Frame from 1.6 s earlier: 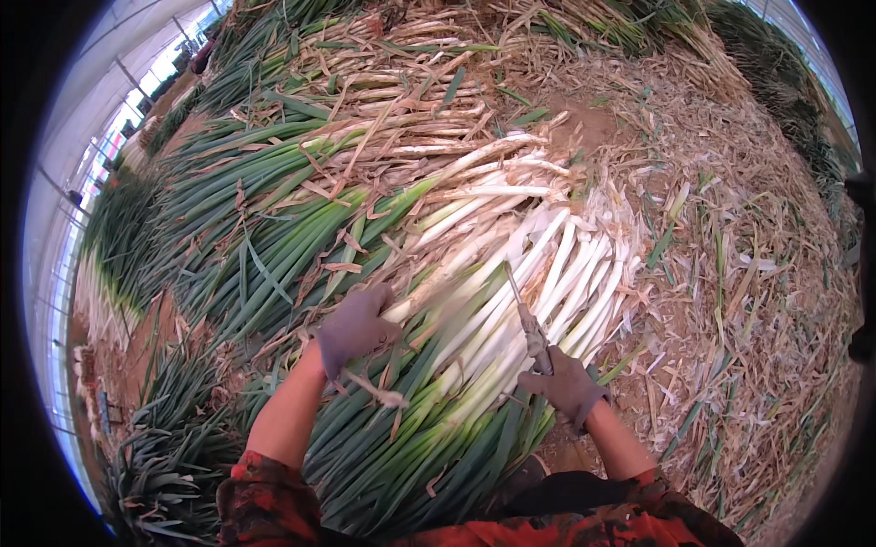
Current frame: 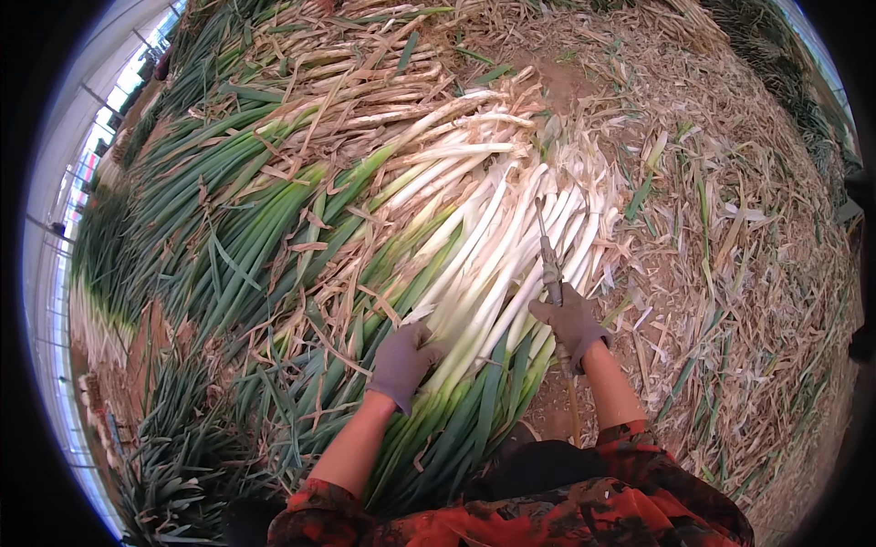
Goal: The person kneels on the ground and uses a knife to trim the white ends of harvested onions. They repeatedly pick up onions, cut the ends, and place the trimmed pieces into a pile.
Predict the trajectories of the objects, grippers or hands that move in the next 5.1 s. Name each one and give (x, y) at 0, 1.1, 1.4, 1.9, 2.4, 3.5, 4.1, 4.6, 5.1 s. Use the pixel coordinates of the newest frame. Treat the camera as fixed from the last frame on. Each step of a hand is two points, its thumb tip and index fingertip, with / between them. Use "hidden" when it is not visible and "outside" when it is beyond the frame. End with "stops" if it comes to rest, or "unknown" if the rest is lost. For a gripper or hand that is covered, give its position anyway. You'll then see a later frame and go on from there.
metal air nozzle tool with hose: (549, 263) (521, 288) (538, 248) (508, 318) (567, 333) (491, 360) (481, 377) (520, 263) (522, 222)
small handful of green onions: (431, 301) (442, 296) (445, 287) (446, 283) (446, 283) hidden hidden hidden hidden
small handful of green onions: (397, 256) (397, 256) (397, 256) (385, 265) (358, 272) (404, 335) (413, 323) (432, 303) (442, 308)
left hand: (441, 347)/(425, 341) (464, 292)/(432, 281) (446, 278)/(432, 279) (415, 258)/(413, 258) (405, 270)/(393, 243) (417, 340)/(408, 325) (416, 308)/(408, 310) (436, 329)/(412, 299) (432, 364)/(427, 324)
right hand: (529, 310)/(549, 302) (516, 333)/(539, 315) (526, 287)/(541, 279) (499, 368)/(522, 340) (551, 381)/(566, 361) (493, 415)/(512, 393) (485, 428)/(504, 400) (509, 312)/(532, 298) (518, 261)/(535, 257)

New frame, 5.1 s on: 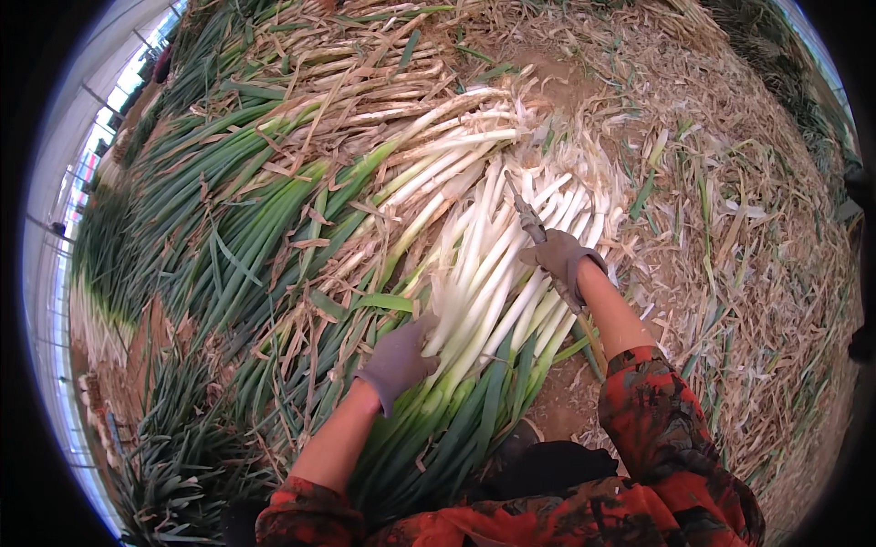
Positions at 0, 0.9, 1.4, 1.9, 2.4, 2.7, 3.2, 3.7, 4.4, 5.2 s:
metal air nozzle tool with hose: (528, 219) (525, 202) (650, 300) (648, 313) (648, 313) hidden hidden hidden hidden hidden
large bundle of peeled green onions: (486, 315) (486, 315) (483, 317) (507, 344) (486, 366) (498, 397) (513, 370) hidden (221, 542) (207, 534)
left hand: (437, 360)/(433, 320) (425, 363)/(425, 319) (477, 253)/(456, 235) (514, 293)/(492, 260) (476, 277)/(494, 297) (409, 320)/(456, 284) unknown
right hand: (524, 257)/(541, 254) (537, 241)/(554, 234) (639, 325)/(661, 308) (569, 342)/(563, 341) (563, 331)/(543, 326) (572, 382)/(582, 353) (389, 380)/(417, 365) unknown

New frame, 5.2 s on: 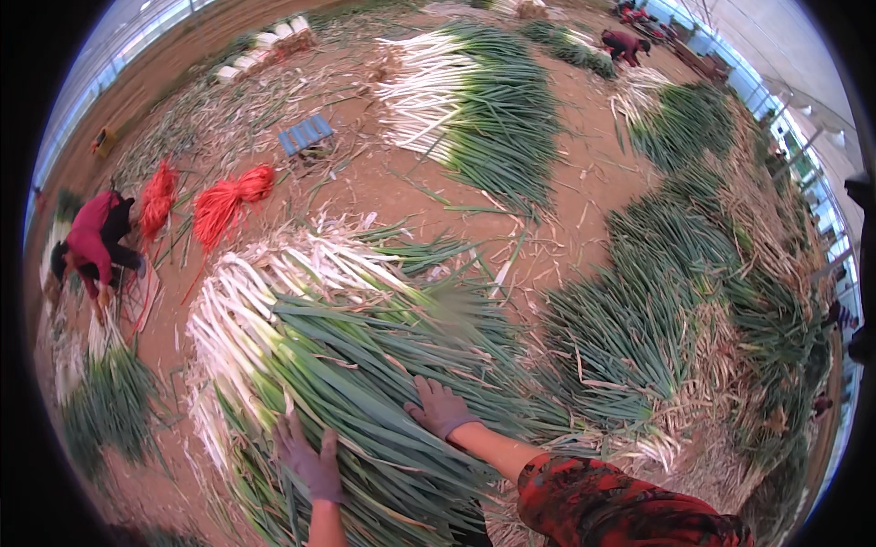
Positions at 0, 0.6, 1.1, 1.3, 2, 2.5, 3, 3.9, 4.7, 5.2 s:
metal air nozzle tool with hose: hidden hidden hidden hidden (607, 536) (642, 493) (635, 451) (605, 476) (639, 463) (644, 465)
large bundle of peeled green onions: (335, 376) (452, 347) stops
bunch of green onions with dry skins: (667, 361) (667, 361) (667, 361) (667, 361) (661, 377) (611, 419) (625, 433) (619, 439) (619, 446) (613, 450)
left hand: (330, 433)/(290, 413) (329, 440)/(297, 422) (535, 488)/(538, 466) (619, 419)/(631, 394) (659, 394)/(671, 377) (606, 432)/(620, 414) (619, 445)/(630, 431) (617, 451)/(618, 442) (609, 462)/(624, 452) (611, 461)/(611, 453)
right hand: (406, 407)/(420, 378) (597, 525)/(597, 531) outside (596, 543)/outside (597, 536)/(603, 544) (634, 495)/(635, 495) (625, 453)/(630, 456) (589, 484)/(595, 481) (625, 472)/(631, 470) (631, 472)/(635, 471)

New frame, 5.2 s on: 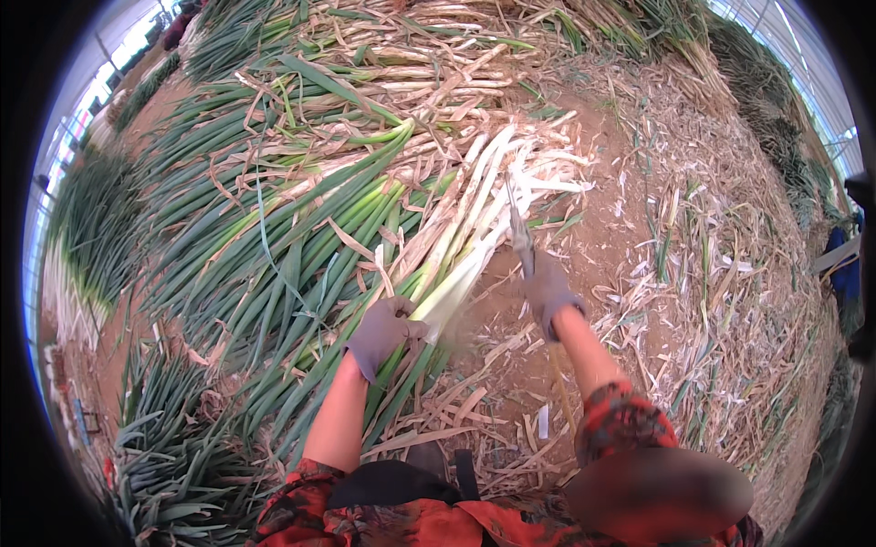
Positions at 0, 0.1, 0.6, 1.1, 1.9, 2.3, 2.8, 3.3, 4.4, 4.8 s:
metal air nozzle tool with hose: (520, 235) (482, 313) (517, 280) (499, 273) (484, 308) (476, 319) (479, 310) (519, 261) (481, 226) (491, 249)
bunch of green onions with dry skins: (427, 298) (399, 299) (420, 302) (415, 312) (418, 301) (404, 322) (410, 317) (429, 319) (431, 316) (440, 329)
left hand: (424, 331)/(417, 315) (406, 328)/(397, 321) (433, 346)/(413, 339) (446, 377)/(428, 365) (435, 332)/(415, 322) (422, 339)/(409, 323) (417, 331)/(407, 319) (455, 400)/(456, 371) (440, 356)/(429, 326) (446, 376)/(436, 344)
right hand: (516, 276)/(528, 258) (481, 356)/(491, 329) (511, 327)/(525, 305) (507, 306)/(521, 288) (482, 349)/(498, 335) (479, 359)/(491, 336) (478, 351)/(494, 327) (511, 305)/(525, 290) (489, 264)/(502, 243) (499, 294)/(511, 277)

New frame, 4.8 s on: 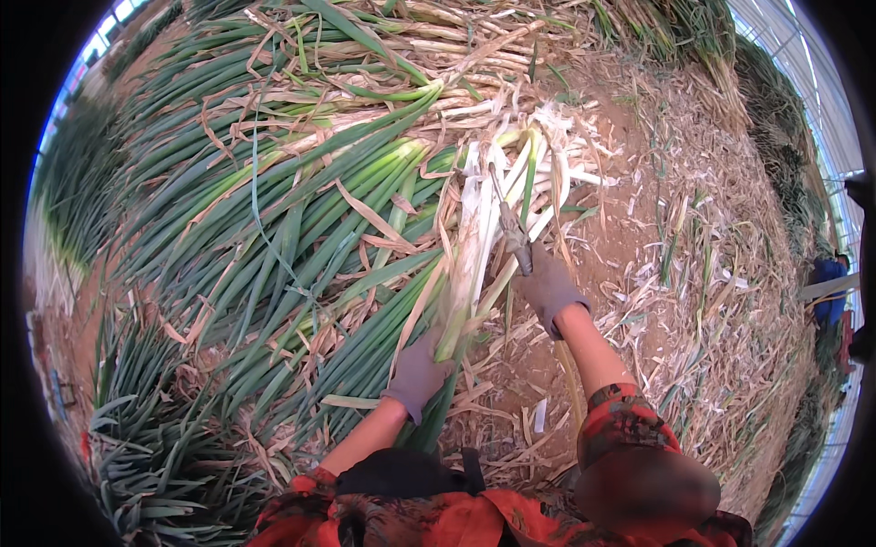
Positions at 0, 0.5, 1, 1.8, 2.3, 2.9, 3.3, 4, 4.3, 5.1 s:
metal air nozzle tool with hose: (513, 232) (498, 251) (520, 298) (546, 236) (548, 245) (533, 308) (497, 359) (554, 278) (494, 369) (560, 238)
bunch of green onions with dry skins: (456, 315) (459, 324) (479, 293) (489, 309) (490, 316) (488, 333) (481, 331) (476, 327) (473, 322) (494, 333)
left hand: (452, 364)/(442, 328) (455, 381)/(449, 332) (483, 308)/(487, 281) (485, 344)/(473, 298) (496, 347)/(482, 347) (486, 309)/(476, 282) (465, 287)/(458, 274) (458, 304)/(450, 297) (451, 290)/(444, 275) (500, 356)/(478, 321)
right hand: (518, 282)/(530, 265) (514, 275)/(527, 265) (517, 327)/(533, 313) (532, 275)/(549, 266) (539, 283)/(553, 271) (530, 337)/(546, 326) (492, 392)/(509, 373) (534, 318)/(548, 309) (489, 406)/(507, 391) (549, 274)/(563, 263)

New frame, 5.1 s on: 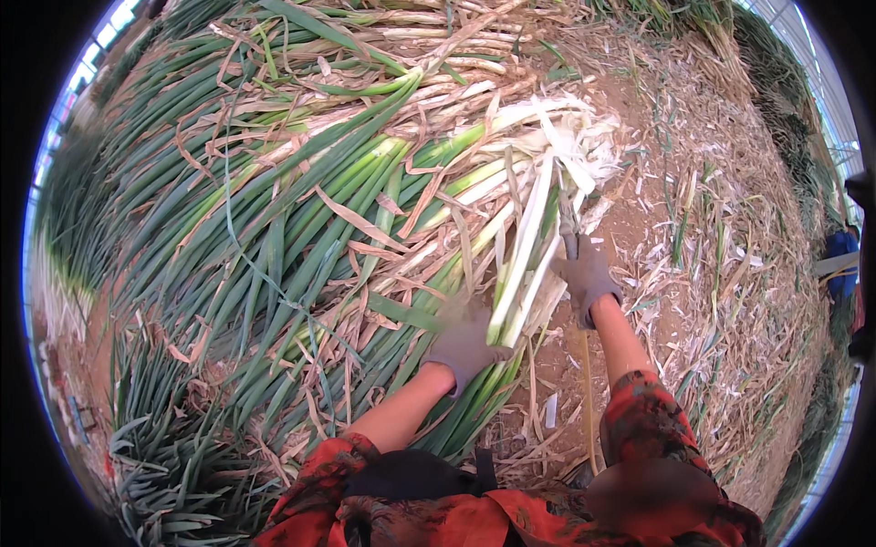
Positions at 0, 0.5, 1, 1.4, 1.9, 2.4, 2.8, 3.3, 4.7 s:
metal air nozzle tool with hose: (568, 226) (566, 267) (543, 276) (552, 231) (585, 217) (566, 263) (528, 239) (553, 221) (541, 239)
bunch of green onions with dry skins: (504, 328) (514, 361) (492, 333) stops
bunch of green onions with dry skins: (424, 253) (424, 253) (424, 253) (418, 277) (414, 156) (477, 187) (433, 244) (480, 280) (437, 308)
left hand: (509, 354)/(486, 318) (509, 397)/(494, 356) (464, 277)/(435, 242) (471, 273)/(457, 234) (385, 183)/(370, 132) (465, 203)/(465, 178) (411, 266)/(412, 254) (461, 259)/(454, 238) (419, 308)/(408, 284)
right hand: (558, 264)/(573, 252) (552, 299)/(571, 284) (535, 329)/(550, 306) (541, 271)/(550, 248) (571, 259)/(585, 246) (538, 314)/(554, 303) (510, 297)/(528, 279) (519, 268)/(537, 261) (525, 281)/(543, 266)

